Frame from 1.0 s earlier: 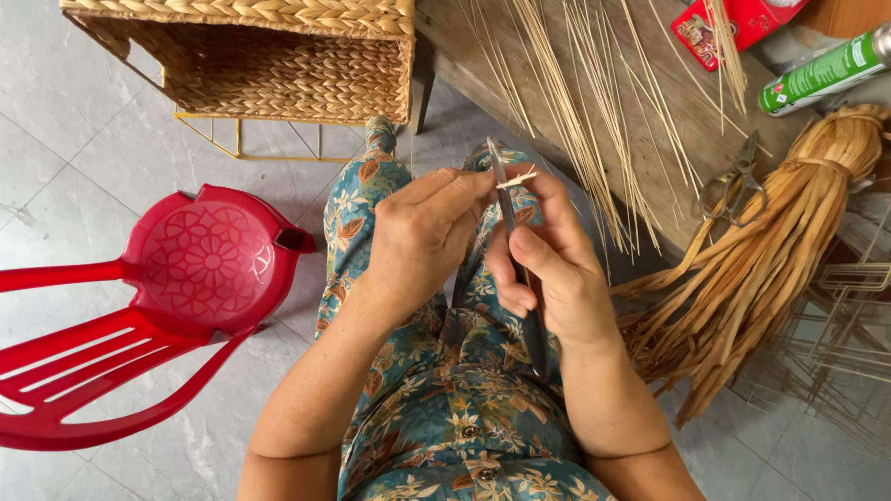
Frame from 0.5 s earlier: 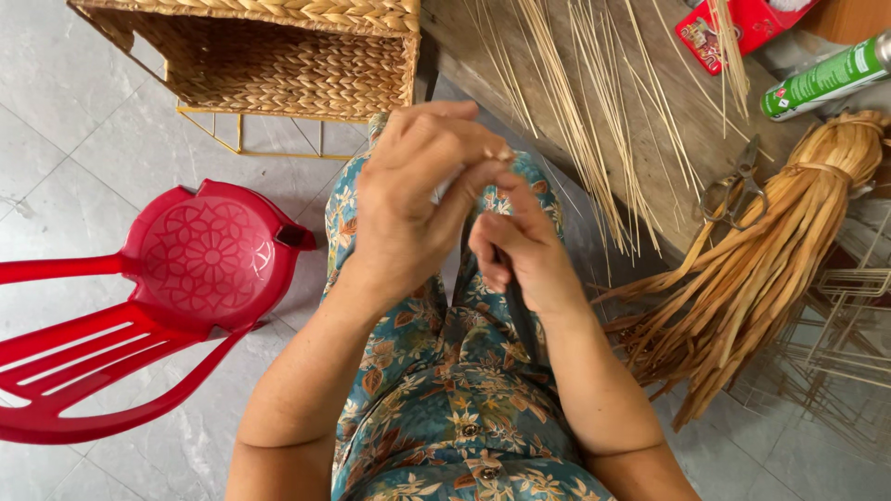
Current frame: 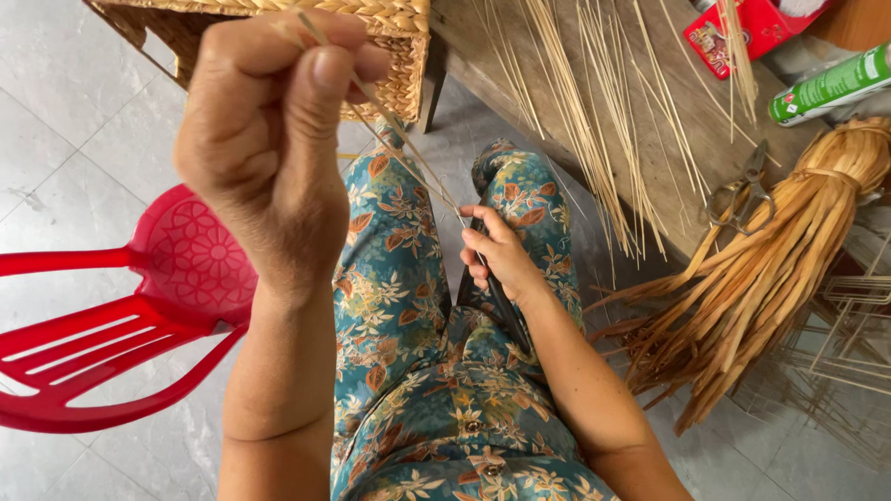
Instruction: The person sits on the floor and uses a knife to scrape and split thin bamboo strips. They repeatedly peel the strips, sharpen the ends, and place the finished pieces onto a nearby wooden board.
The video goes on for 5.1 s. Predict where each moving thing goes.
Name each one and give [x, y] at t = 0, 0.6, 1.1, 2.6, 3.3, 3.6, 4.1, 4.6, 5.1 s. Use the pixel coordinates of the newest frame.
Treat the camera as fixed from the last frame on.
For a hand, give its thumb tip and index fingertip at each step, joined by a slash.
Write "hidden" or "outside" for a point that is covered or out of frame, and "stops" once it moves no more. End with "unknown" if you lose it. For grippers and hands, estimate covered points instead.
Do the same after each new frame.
black-handled knife: [496, 289] [520, 251] [596, 234] [634, 258] [558, 238] [561, 241] [542, 256] [624, 309] [576, 319]
thin split bamboo strip: [397, 139] [282, 132] [360, 171] [591, 239] [315, 63] [356, 208] [420, 227] [489, 303] [547, 253]
left hand: [320, 44]/[330, 56] [31, 100]/[49, 80] [98, 147]/[108, 133] [647, 227]/[662, 211] [76, 38]/[158, 122] [392, 171]/[406, 167] [517, 297]/[546, 287] [560, 305]/[573, 286] [547, 264]/[552, 239]
right hand: [466, 235]/[460, 217] [522, 208]/[497, 191] [617, 187]/[597, 180] [586, 227]/[581, 237] [517, 231]/[515, 226] [538, 218]/[537, 225] [520, 226]/[510, 230] [666, 308]/[635, 229] [604, 313]/[584, 234]

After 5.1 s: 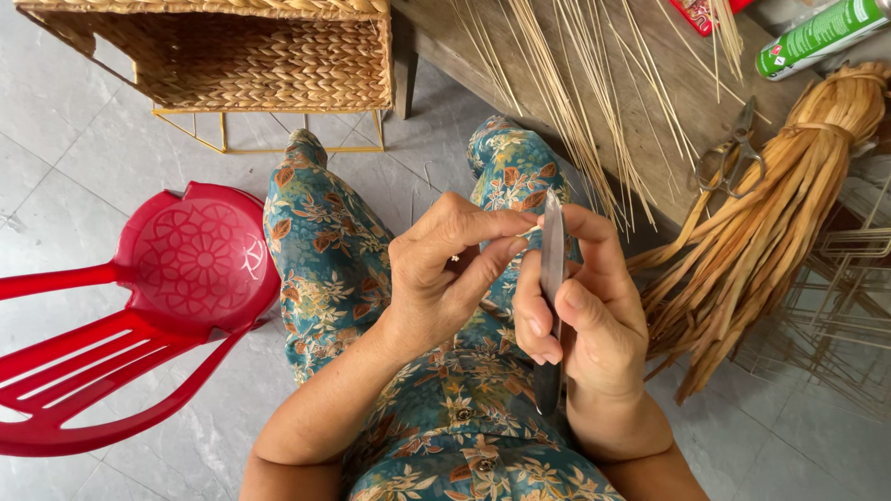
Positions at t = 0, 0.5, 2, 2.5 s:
thin split bamboo strip: [518, 234] [517, 228] [464, 261] [477, 260]
left hand: [521, 244]/[521, 219] [518, 237]/[519, 212] [513, 232]/[523, 211] [506, 223]/[514, 205]
right hand: [577, 290]/[554, 210] [567, 287]/[551, 209] [561, 280]/[554, 207] [562, 265]/[547, 201]

